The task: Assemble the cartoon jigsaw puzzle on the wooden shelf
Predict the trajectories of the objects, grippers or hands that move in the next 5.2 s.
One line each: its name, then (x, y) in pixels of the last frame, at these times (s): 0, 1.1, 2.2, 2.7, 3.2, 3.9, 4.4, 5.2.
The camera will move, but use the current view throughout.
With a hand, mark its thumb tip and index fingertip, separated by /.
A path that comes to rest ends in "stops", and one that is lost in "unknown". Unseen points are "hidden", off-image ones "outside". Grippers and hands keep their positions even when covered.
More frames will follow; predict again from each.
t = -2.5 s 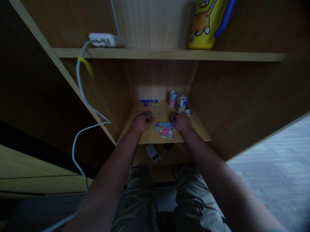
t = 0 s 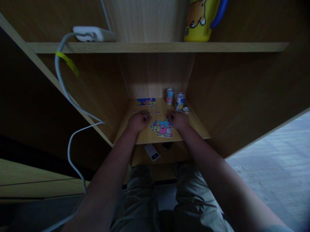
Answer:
left hand: (150, 118)/(147, 124) (150, 118)/(147, 124) (147, 117)/(142, 119) (150, 117)/(143, 122) (146, 118)/(145, 122) (152, 119)/(144, 122) (151, 118)/(144, 122) (142, 113)/(142, 115)

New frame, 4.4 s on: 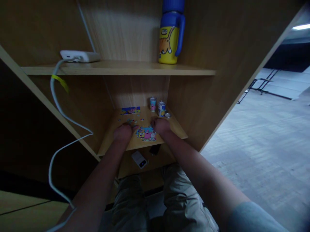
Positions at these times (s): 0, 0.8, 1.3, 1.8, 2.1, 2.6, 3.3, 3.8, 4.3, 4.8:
small pinkish jigsaw piece: hidden hidden hidden (127, 125) (128, 125) (129, 125) (139, 133) (140, 135) (140, 136) (139, 138)
left hand: (136, 126)/(130, 131) (128, 122)/(127, 124) (129, 127)/(125, 129) (131, 128)/(128, 130) (131, 125)/(129, 125) (130, 124)/(131, 123) (141, 134)/(140, 134) (141, 136)/(141, 136) (141, 135)/(140, 135) (140, 139)/(140, 138)

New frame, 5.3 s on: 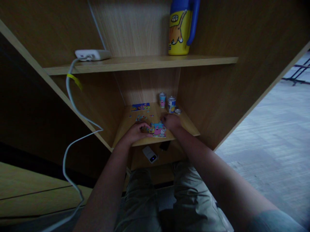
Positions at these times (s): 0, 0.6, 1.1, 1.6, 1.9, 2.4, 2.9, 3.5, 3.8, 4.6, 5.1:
small multicolored jigsaw piece: hidden hidden (142, 128) (147, 133) (146, 132) (146, 133) (147, 133) stops
left hand: (152, 135)/(150, 130) (153, 136)/(148, 135) (146, 127)/(145, 130) (151, 135)/(148, 135) (148, 133)/(148, 132) (148, 133)/(149, 135) (148, 134)/(149, 135) (151, 135)/(149, 136) (150, 134)/(149, 136) (145, 133)/(148, 134) (148, 134)/(149, 136)

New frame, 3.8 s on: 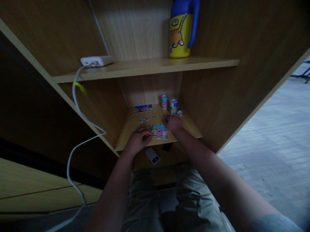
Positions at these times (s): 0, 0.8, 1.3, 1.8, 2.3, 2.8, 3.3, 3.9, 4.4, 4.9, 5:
left hand: (152, 136)/(151, 138) (147, 135)/(150, 136) (151, 136)/(151, 137) (154, 138)/(151, 139) (154, 138)/(151, 141) (152, 137)/(151, 141) (153, 137)/(152, 139) (155, 140)/(160, 136) (144, 130)/(147, 129) (142, 132)/(146, 131) (142, 132)/(146, 132)
right hand: (165, 119)/(167, 122) (165, 119)/(167, 122) (165, 119)/(167, 122) (164, 119)/(167, 122) (165, 119)/(167, 122) (164, 119)/(167, 122) (164, 118)/(167, 121) (168, 112)/(168, 116) (180, 109)/(177, 117) (165, 124)/(163, 121) (166, 124)/(165, 120)

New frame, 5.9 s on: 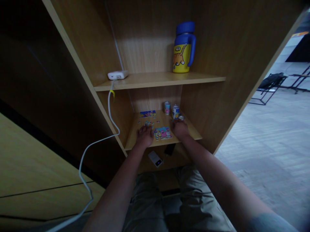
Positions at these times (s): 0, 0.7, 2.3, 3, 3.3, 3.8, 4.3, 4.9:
small pinkish jigsaw piece: hidden hidden hidden (151, 127) (150, 126) (151, 125) (153, 126) (158, 131)
left hand: (152, 131)/(153, 128) (152, 125)/(152, 124) (150, 127)/(152, 128) (152, 126)/(151, 128) (151, 127)/(152, 127) (152, 125)/(153, 125) (154, 126)/(154, 126) (159, 132)/(159, 132)
right hand: (174, 124)/(175, 123) (173, 123)/(174, 122) (173, 124)/(174, 124) (173, 124)/(174, 124) (173, 124)/(174, 124) (171, 124)/(171, 123) (168, 128)/(167, 127) (168, 127)/(167, 126)

